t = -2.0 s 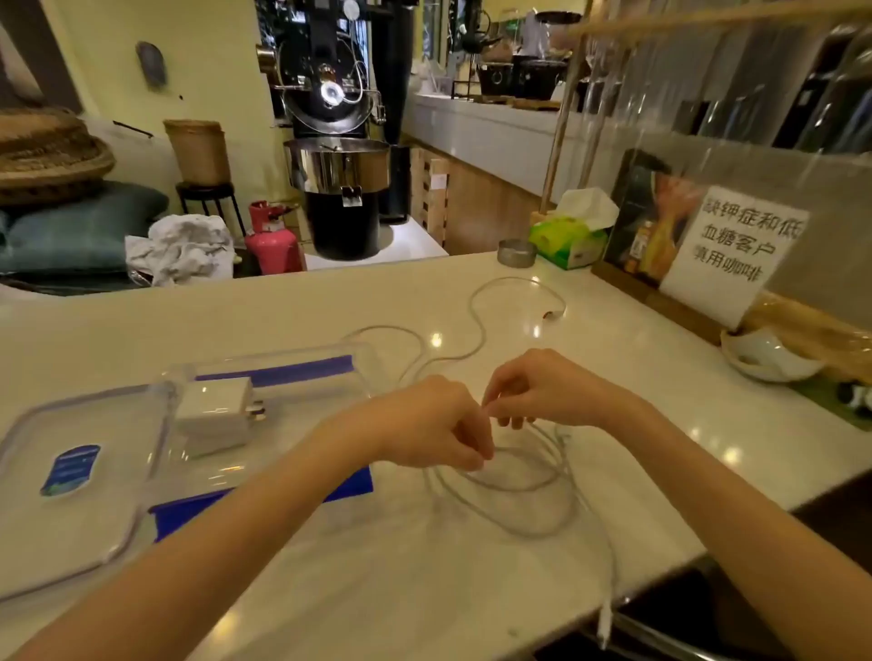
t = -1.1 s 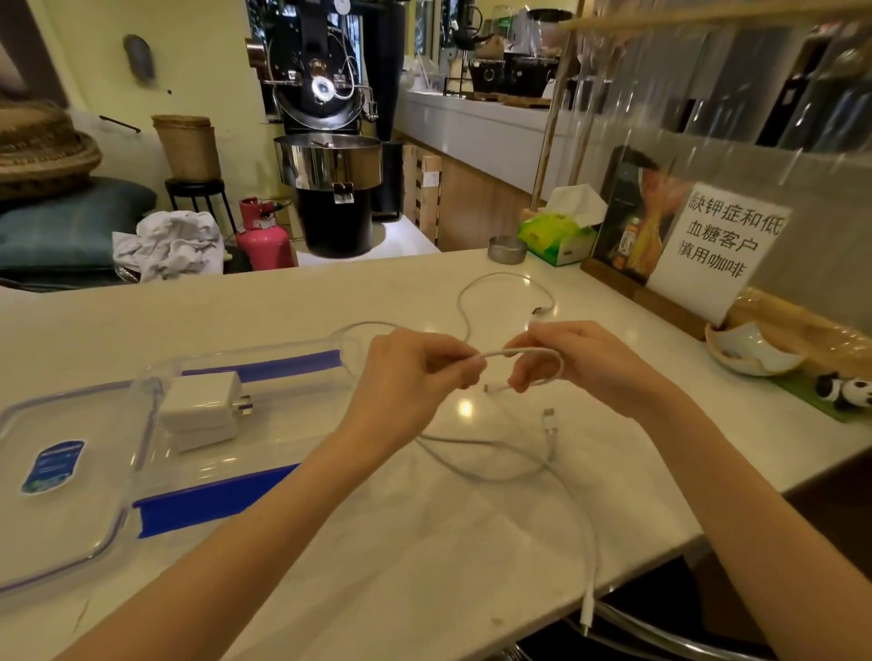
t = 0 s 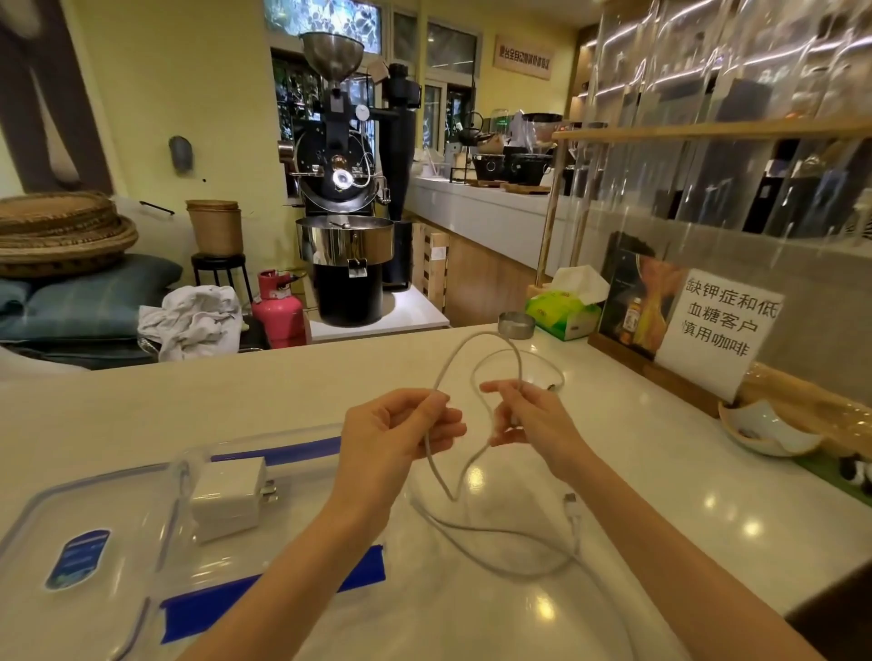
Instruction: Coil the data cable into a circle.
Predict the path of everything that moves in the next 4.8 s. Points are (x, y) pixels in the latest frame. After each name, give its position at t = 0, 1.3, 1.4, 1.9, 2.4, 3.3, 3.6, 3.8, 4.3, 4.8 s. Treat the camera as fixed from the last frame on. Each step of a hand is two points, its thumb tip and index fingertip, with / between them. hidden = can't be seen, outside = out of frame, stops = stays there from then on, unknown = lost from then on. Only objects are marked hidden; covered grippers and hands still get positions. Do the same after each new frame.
white data cable: (451, 496) (388, 594) (384, 531) (381, 481) (413, 501) (374, 444) (364, 437) (350, 427) (380, 460) (361, 419)
left hand: (441, 396)/(455, 396) (317, 338)/(367, 330) (313, 339)/(361, 334) (282, 339)/(348, 335) (285, 340)/(339, 335) (364, 385)/(419, 396) (352, 372)/(416, 391) (325, 358)/(386, 359) (379, 391)/(442, 426) (347, 364)/(402, 380)
right hand: (499, 383)/(479, 389) (315, 476)/(288, 531) (325, 476)/(329, 545) (367, 473)/(404, 510) (406, 492)/(439, 518) (383, 368)/(372, 390) (350, 416)/(344, 425) (359, 478)/(347, 481) (402, 422)/(418, 434) (358, 430)/(347, 431)

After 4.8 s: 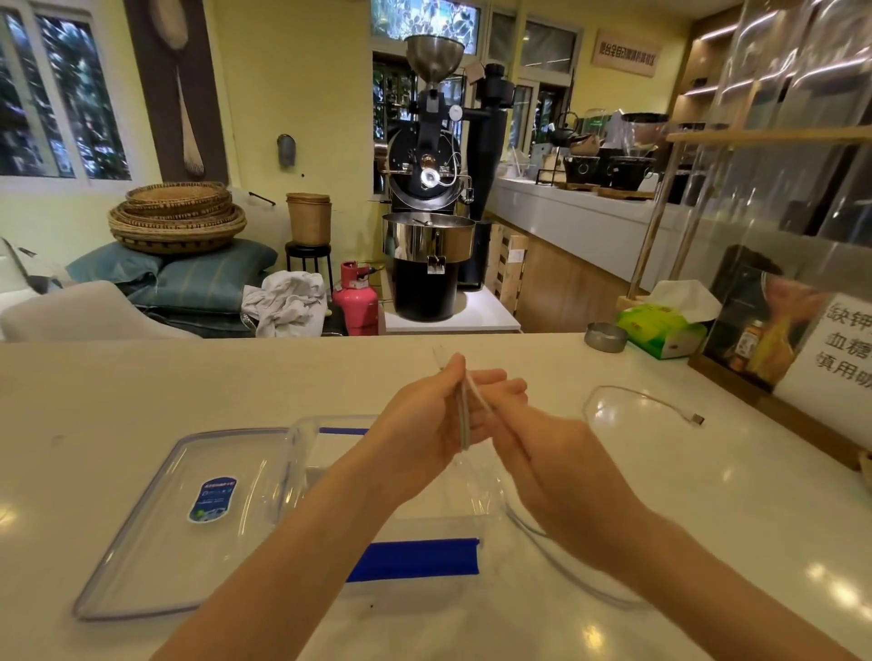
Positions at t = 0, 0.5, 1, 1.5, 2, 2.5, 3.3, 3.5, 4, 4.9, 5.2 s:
white data cable: (466, 413) (475, 412) (480, 456) (462, 396) (510, 483) (478, 409) (497, 478) (482, 459) (485, 439) (494, 452) (488, 449)
left hand: (462, 358)/(514, 380) (482, 347)/(548, 370) (491, 402)/(532, 433) (455, 338)/(512, 353) (536, 420)/(583, 473) (465, 364)/(520, 379) (521, 420)/(564, 478) (491, 404)/(541, 442) (482, 396)/(529, 411) (503, 399)/(525, 433) (485, 393)/(513, 431)
right hand: (478, 424)/(462, 423) (483, 480)/(479, 467) (496, 390)/(514, 403) (460, 487)/(456, 477) (495, 404)/(513, 422) (485, 413)/(477, 439) (497, 409)/(519, 411) (488, 390)/(496, 404) (527, 423)/(497, 430) (500, 395)/(463, 422) (499, 406)/(485, 442)

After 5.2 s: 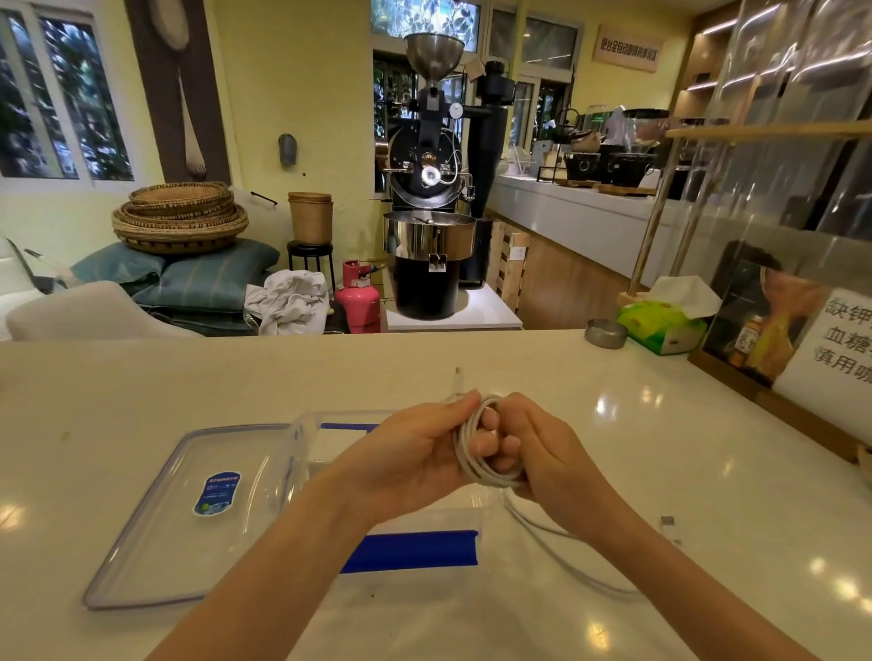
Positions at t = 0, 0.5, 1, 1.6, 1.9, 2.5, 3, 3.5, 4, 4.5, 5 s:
white data cable: (485, 442) (497, 426) (493, 404) (486, 416) (491, 409) (493, 424) (502, 434) (478, 394) (488, 407) (486, 418) (485, 429)
left hand: (483, 387)/(510, 424) (482, 396)/(501, 427) (475, 400)/(484, 377) (493, 436)/(498, 450) (482, 404)/(488, 413) (483, 411)/(500, 390) (490, 427)/(493, 399) (465, 400)/(462, 369) (482, 409)/(479, 378) (477, 416)/(474, 389) (473, 426)/(470, 413)
right hand: (496, 400)/(482, 435) (513, 389)/(499, 417) (513, 372)/(491, 394) (504, 378)/(497, 410) (507, 384)/(499, 399) (502, 385)/(493, 422) (499, 391)/(508, 435) (558, 377)/(547, 384) (502, 412)/(484, 407) (490, 422)/(480, 405) (480, 415)/(478, 378)

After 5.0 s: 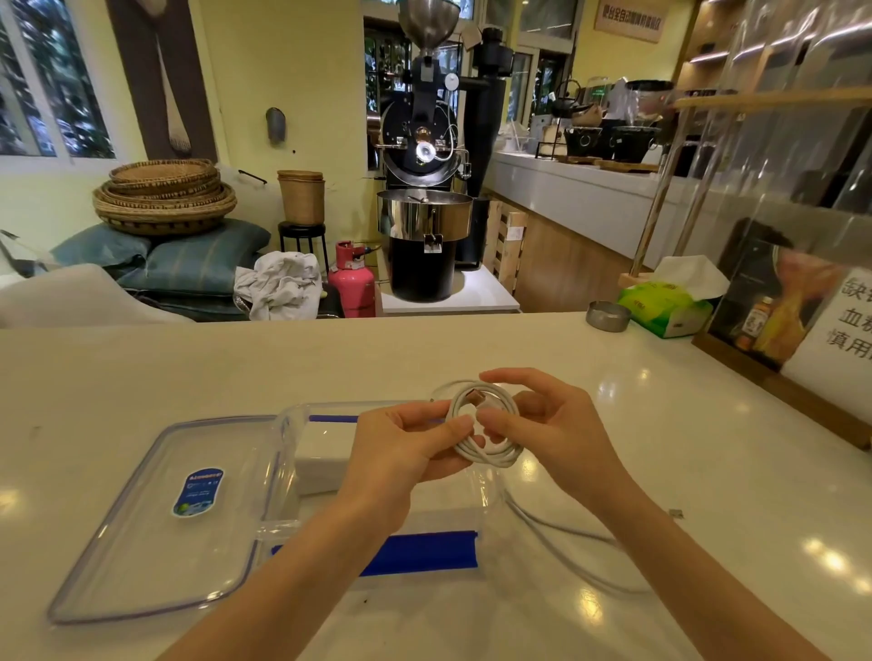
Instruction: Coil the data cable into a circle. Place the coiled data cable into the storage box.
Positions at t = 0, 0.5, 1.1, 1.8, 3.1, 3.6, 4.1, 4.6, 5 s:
white data cable: (485, 424) (475, 421) (457, 436) (438, 458) hidden (453, 470) stops
white data cable: (526, 515) (526, 515) (526, 515) (526, 515) (526, 515) (526, 515) (525, 508) (544, 481) (514, 471)
left hand: (472, 421)/(468, 406) (464, 420)/(460, 407) (449, 431)/(434, 391) (427, 446)/(423, 436) (538, 450)/(542, 443) (671, 600)/(666, 571) (652, 579)/(653, 579) (596, 385)/(598, 350) (509, 355)/(519, 334)
right hand: (480, 408)/(477, 369) (474, 401)/(467, 374) (460, 394)/(471, 383) (431, 441)/(430, 422) (580, 446)/(575, 445) (696, 561)/(669, 550) (667, 548)/(684, 554) (600, 382)/(590, 385) (568, 326)/(539, 342)

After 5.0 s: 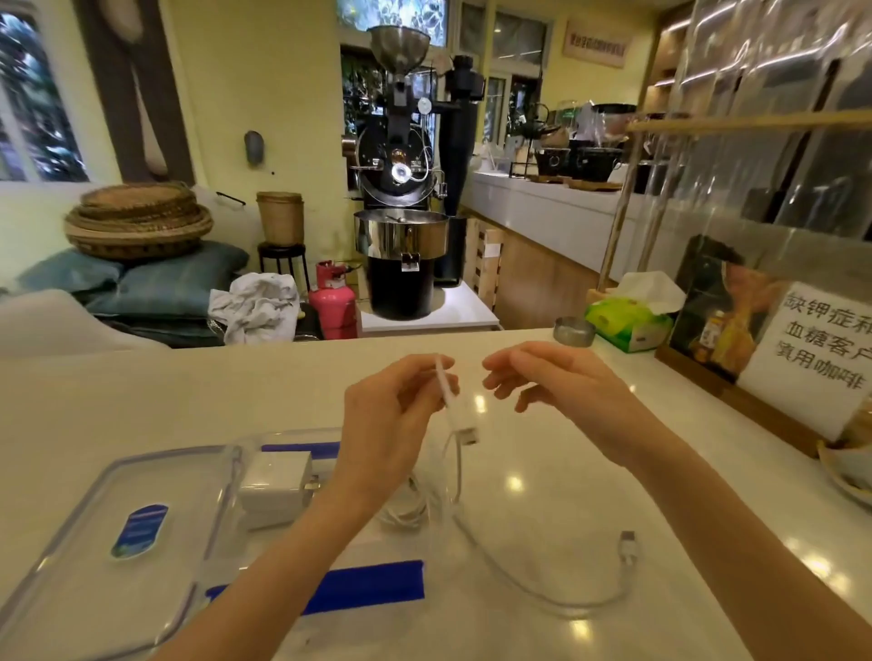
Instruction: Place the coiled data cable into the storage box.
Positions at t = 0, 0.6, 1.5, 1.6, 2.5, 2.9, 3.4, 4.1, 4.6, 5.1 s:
white data cable: (456, 497) (466, 437) (484, 475) (476, 478) (419, 468) (431, 456) (437, 444) (445, 421) (412, 416) (404, 446)
left hand: (449, 381)/(459, 359) (373, 390)/(437, 410) (431, 372)/(477, 364) (410, 327)/(460, 313) (434, 384)/(463, 380) (429, 370)/(456, 359) (448, 388)/(481, 400) (414, 333)/(432, 354) (376, 320)/(415, 318) (419, 359)/(456, 388)
right hand: (508, 349)/(478, 366) (469, 356)/(450, 380) (457, 368)/(455, 393) (455, 381)/(449, 415) (408, 490)/(456, 515) (439, 447)/(432, 464) (439, 417)/(422, 420) (480, 354)/(471, 369) (428, 450)/(428, 442) (419, 473)/(434, 472)

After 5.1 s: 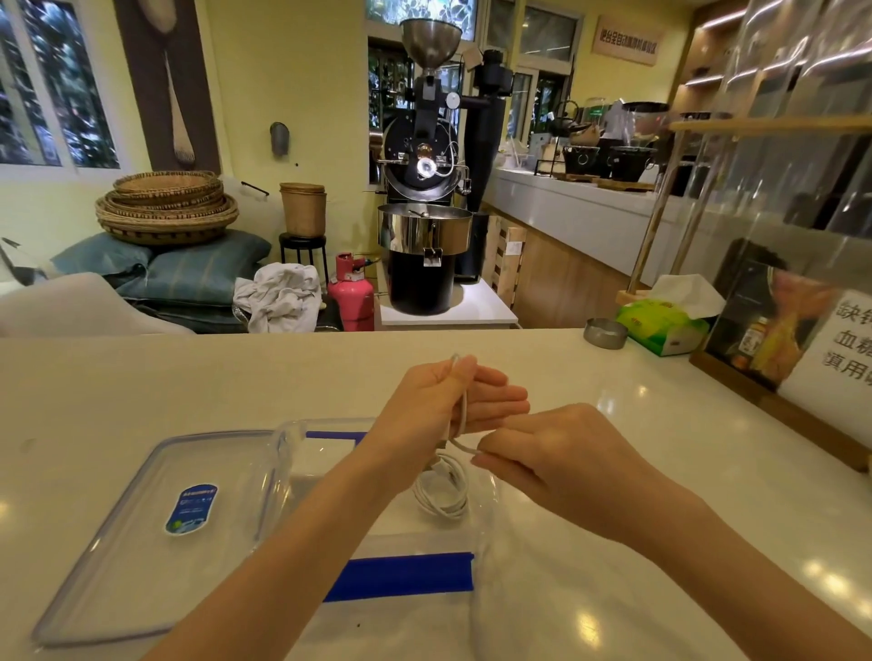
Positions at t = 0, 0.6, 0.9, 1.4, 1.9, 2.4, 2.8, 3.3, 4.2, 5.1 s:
white data cable: (459, 439) (495, 406) (496, 395) (516, 398) (453, 393) (470, 468) (482, 451) (523, 403) (448, 398) (521, 422)
left hand: (476, 352)/(514, 384) (501, 379)/(554, 432) (490, 366)/(548, 411) (480, 334)/(499, 366) (429, 319)/(471, 330) (491, 374)/(505, 422) (512, 386)/(533, 454) (504, 353)/(515, 397) (428, 328)/(469, 353) (517, 369)/(524, 427)
right hand: (477, 467)/(488, 466) (515, 372)/(506, 360) (525, 345)/(502, 347) (490, 393)/(496, 394) (467, 471)/(458, 452) (487, 473)/(476, 459) (512, 449)/(502, 439) (532, 370)/(518, 394) (479, 469)/(483, 468) (540, 374)/(524, 372)

